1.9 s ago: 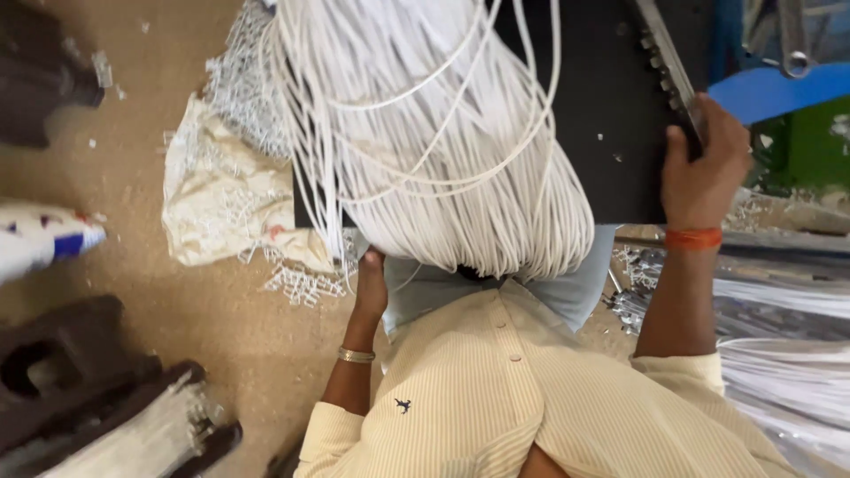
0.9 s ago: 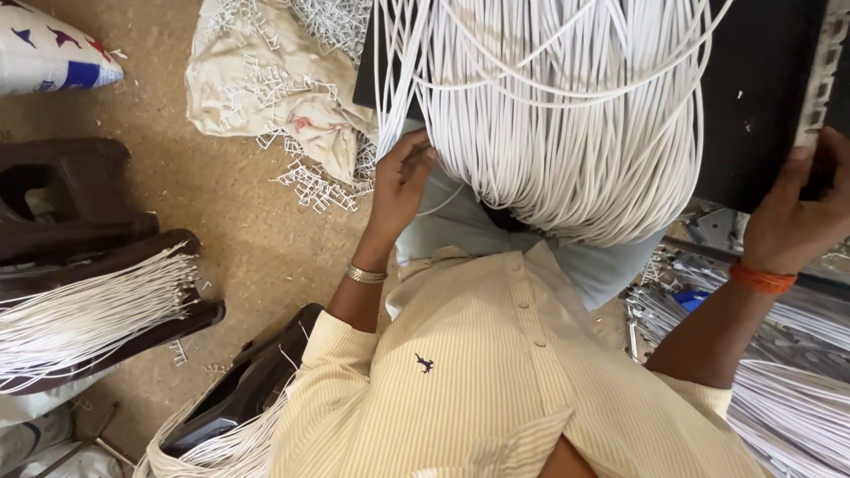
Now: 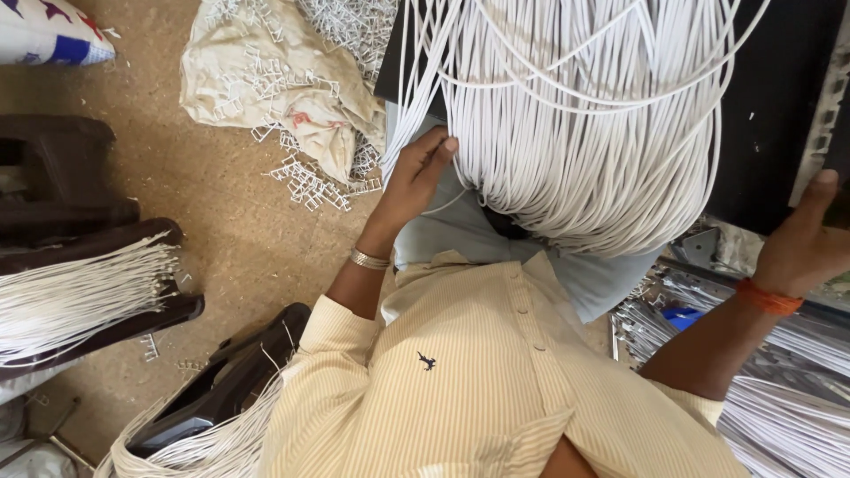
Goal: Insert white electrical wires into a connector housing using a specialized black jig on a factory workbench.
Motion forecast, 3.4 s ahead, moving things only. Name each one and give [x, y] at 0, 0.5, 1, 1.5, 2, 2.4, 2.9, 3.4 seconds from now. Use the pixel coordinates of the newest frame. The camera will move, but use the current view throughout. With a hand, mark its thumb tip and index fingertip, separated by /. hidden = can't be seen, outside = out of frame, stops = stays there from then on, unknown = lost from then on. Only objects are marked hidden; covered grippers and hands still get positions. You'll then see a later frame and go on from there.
small bunch of white cables: [452, 133] [446, 130] [438, 125] [425, 125] [424, 145] [431, 180] [725, 257] [823, 188]
left hand: [453, 147]/[460, 150] [450, 142]/[453, 154] [444, 141]/[458, 147] [441, 135]/[451, 128] [441, 172]/[440, 165] [446, 193]/[457, 198] [715, 269]/[752, 227] [800, 189]/[766, 203]
right hand: [815, 197]/[821, 189] [816, 201]/[795, 208] [672, 190]/[675, 183] [467, 243]/[466, 223] [478, 213]/[475, 171] [453, 249]/[465, 150] [717, 288]/[731, 266] outside

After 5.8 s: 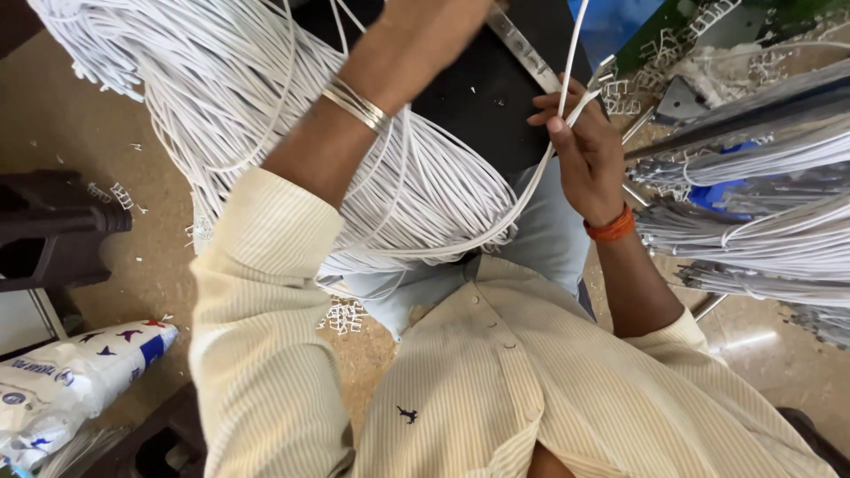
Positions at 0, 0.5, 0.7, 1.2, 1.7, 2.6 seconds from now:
slotted metal jig bar: [523, 50] [519, 53] [520, 52] [494, 21] [547, 74] [554, 86]
small bunch of white cables: [542, 166] [548, 158] [547, 159] [546, 151] [550, 162] [432, 195]
right hand: [554, 120]/[539, 111] [582, 100]/[543, 114] [579, 102]/[541, 116] [560, 111]/[549, 120] [585, 101]/[553, 106] [582, 111]/[542, 120]

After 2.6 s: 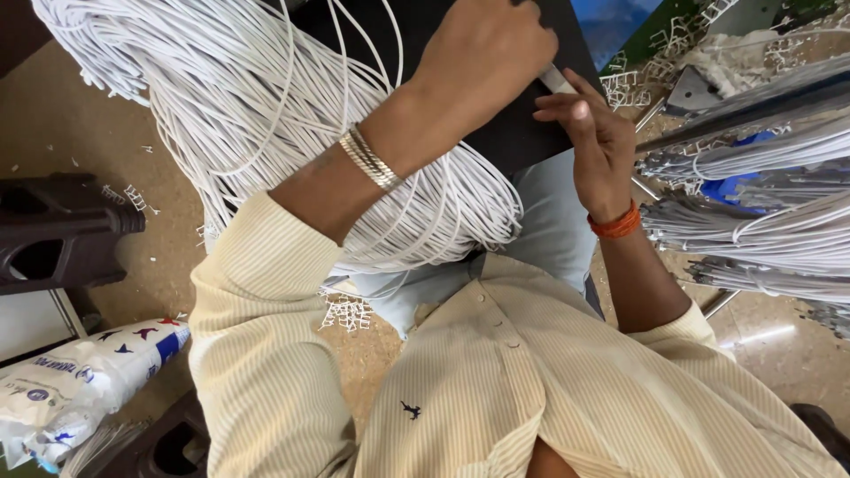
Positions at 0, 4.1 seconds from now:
slotted metal jig bar: [552, 80] [531, 20]
small bunch of white cables: [432, 193] [511, 99]
left hand: [526, 53]/[526, 47] [183, 372]/[203, 355]
right hand: [580, 105]/[542, 115] outside/[572, 4]

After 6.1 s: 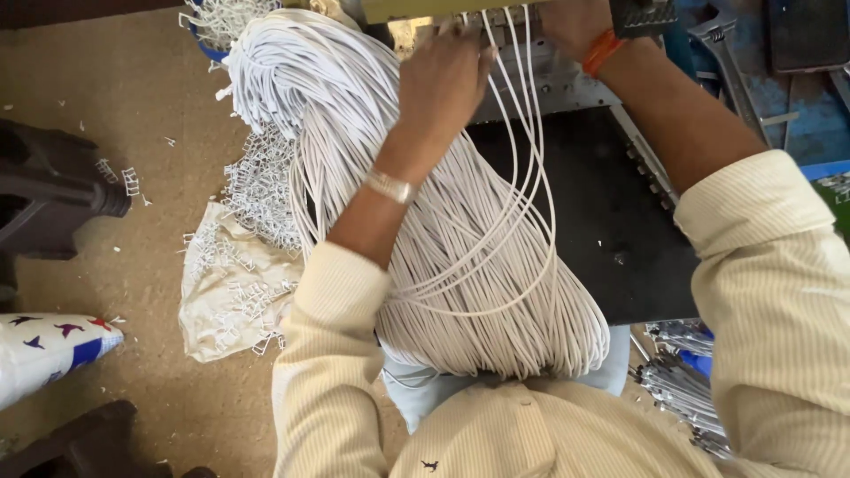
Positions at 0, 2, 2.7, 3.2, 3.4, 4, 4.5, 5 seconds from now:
slotted metal jig bar: [644, 157] [623, 164] [622, 177] hidden hidden hidden hidden hidden
small bunch of white cables: [529, 153] [492, 194] stops
small bunch of white cables: hidden hidden [366, 315] [345, 337] [333, 350] [428, 354] [395, 358] [368, 340]
right hand: [544, 3]/[548, 7] [646, 234]/[662, 210] [640, 227]/[647, 225] [457, 392]/[440, 374] [417, 399]/[393, 359] [438, 381]/[455, 385] [417, 396]/[417, 376] [402, 389]/[388, 355]

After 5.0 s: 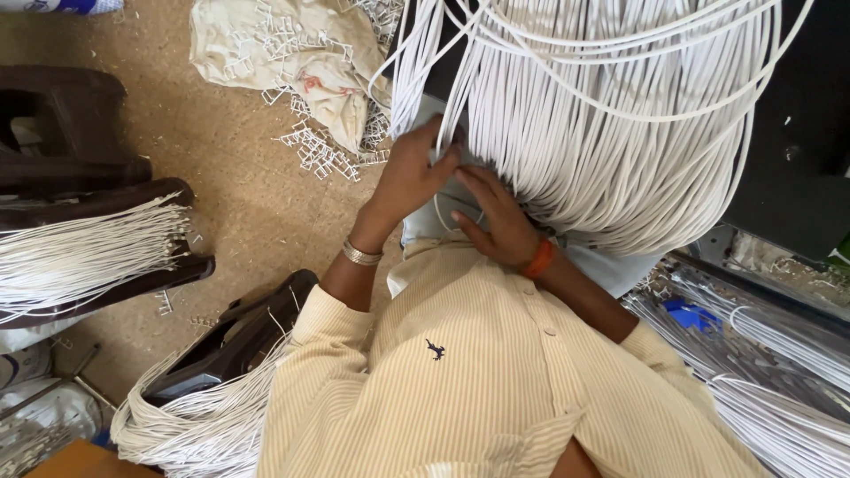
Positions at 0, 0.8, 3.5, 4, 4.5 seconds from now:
small bunch of white cables: [442, 146] outside outside outside outside
left hand: [454, 140]/[450, 136] [817, 249]/[849, 224] unknown
right hand: [454, 217]/[456, 174] [801, 266]/[819, 251] outside outside outside

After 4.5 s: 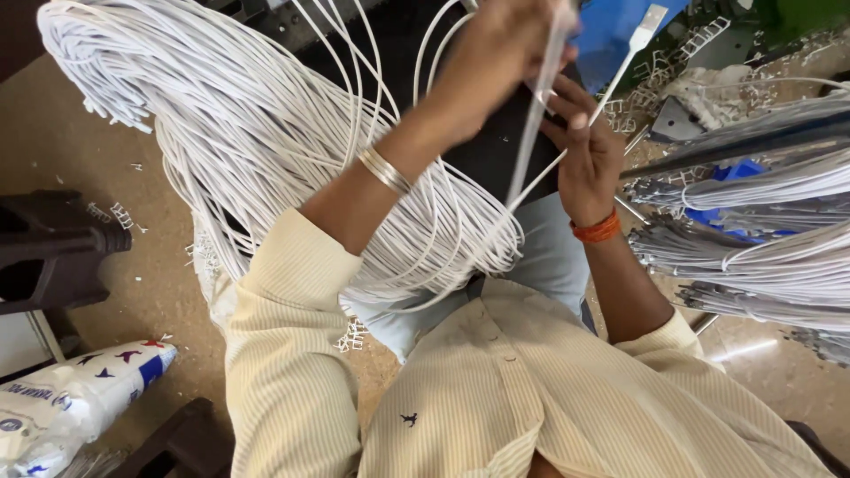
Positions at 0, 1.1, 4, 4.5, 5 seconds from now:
slotted metal jig bar: [542, 90] [480, 20] [497, 55] [495, 48] [483, 66]
small bunch of white cables: [531, 153] [480, 160] [450, 124] stops
left hand: [578, 40]/[562, 62] [604, 68]/[602, 65] unknown
right hand: [582, 116]/[552, 96] [528, 125]/[509, 119] [532, 130]/[545, 106] [531, 121]/[543, 103] [537, 158]/[553, 119]

